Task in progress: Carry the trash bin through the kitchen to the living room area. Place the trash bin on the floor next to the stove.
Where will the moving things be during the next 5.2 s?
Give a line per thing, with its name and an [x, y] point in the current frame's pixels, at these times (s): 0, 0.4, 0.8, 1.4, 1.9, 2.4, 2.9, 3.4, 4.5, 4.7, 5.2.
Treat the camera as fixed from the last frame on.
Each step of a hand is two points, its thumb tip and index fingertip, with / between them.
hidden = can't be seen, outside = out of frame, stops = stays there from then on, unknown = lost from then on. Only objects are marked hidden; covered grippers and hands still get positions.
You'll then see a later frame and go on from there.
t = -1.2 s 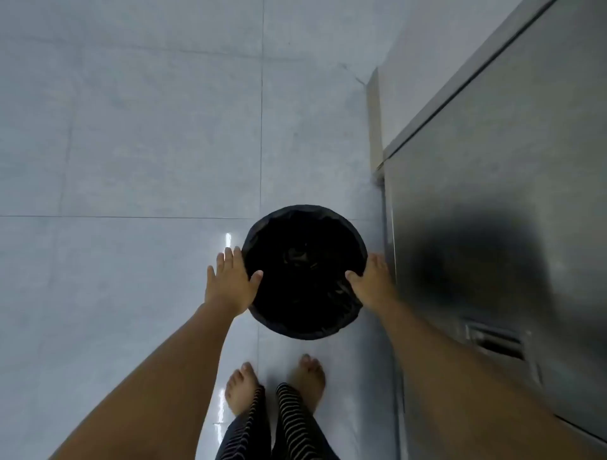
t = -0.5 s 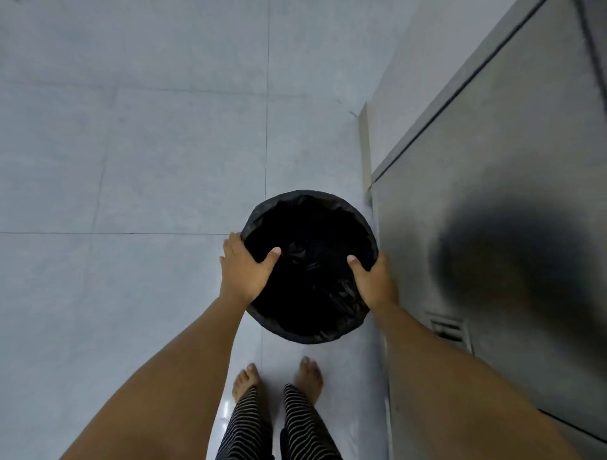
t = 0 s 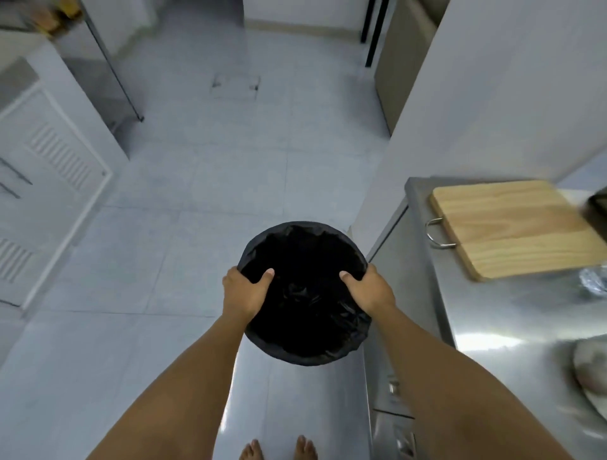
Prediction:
black trash bin with liner: [304, 293] [281, 248] [260, 195] [292, 112] [302, 65] [306, 31] [323, 4] outside outside outside outside
left hand: [272, 268]/[244, 269] [242, 217]/[220, 224] [224, 159]/[208, 172] [264, 79]/[245, 94] [279, 40]/[263, 56] [289, 10]/[275, 27] outside/[293, 7] outside/[279, 2] outside outside outside
right hand: [342, 268]/[360, 268] [321, 220]/[342, 225] [298, 168]/[321, 178] [321, 88]/[337, 103] [324, 44]/[338, 57] [326, 15]/[337, 28] outside/[347, 0] outside outside outside outside

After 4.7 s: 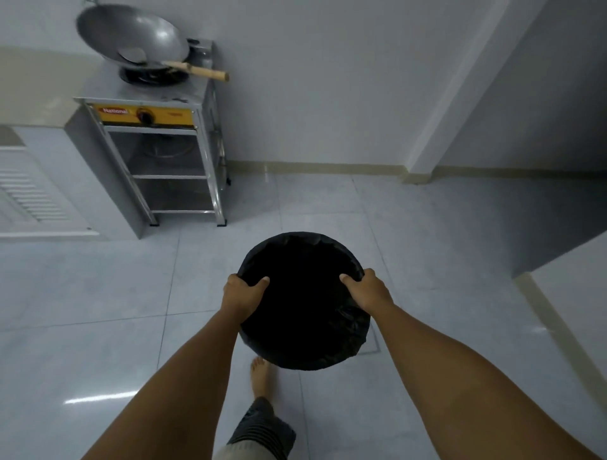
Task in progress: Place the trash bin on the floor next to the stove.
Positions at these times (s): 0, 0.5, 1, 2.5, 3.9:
black trash bin with liner: [303, 300] [275, 213] [276, 168] [266, 189] [265, 166]
left hand: [268, 278]/[241, 281] [249, 194]/[230, 204] [254, 154]/[242, 167] [250, 185]/[240, 184] [252, 165]/[241, 161]
right hand: [340, 273]/[359, 276] [303, 190]/[317, 198] [296, 152]/[305, 160] [280, 187]/[289, 182] [277, 163]/[286, 159]

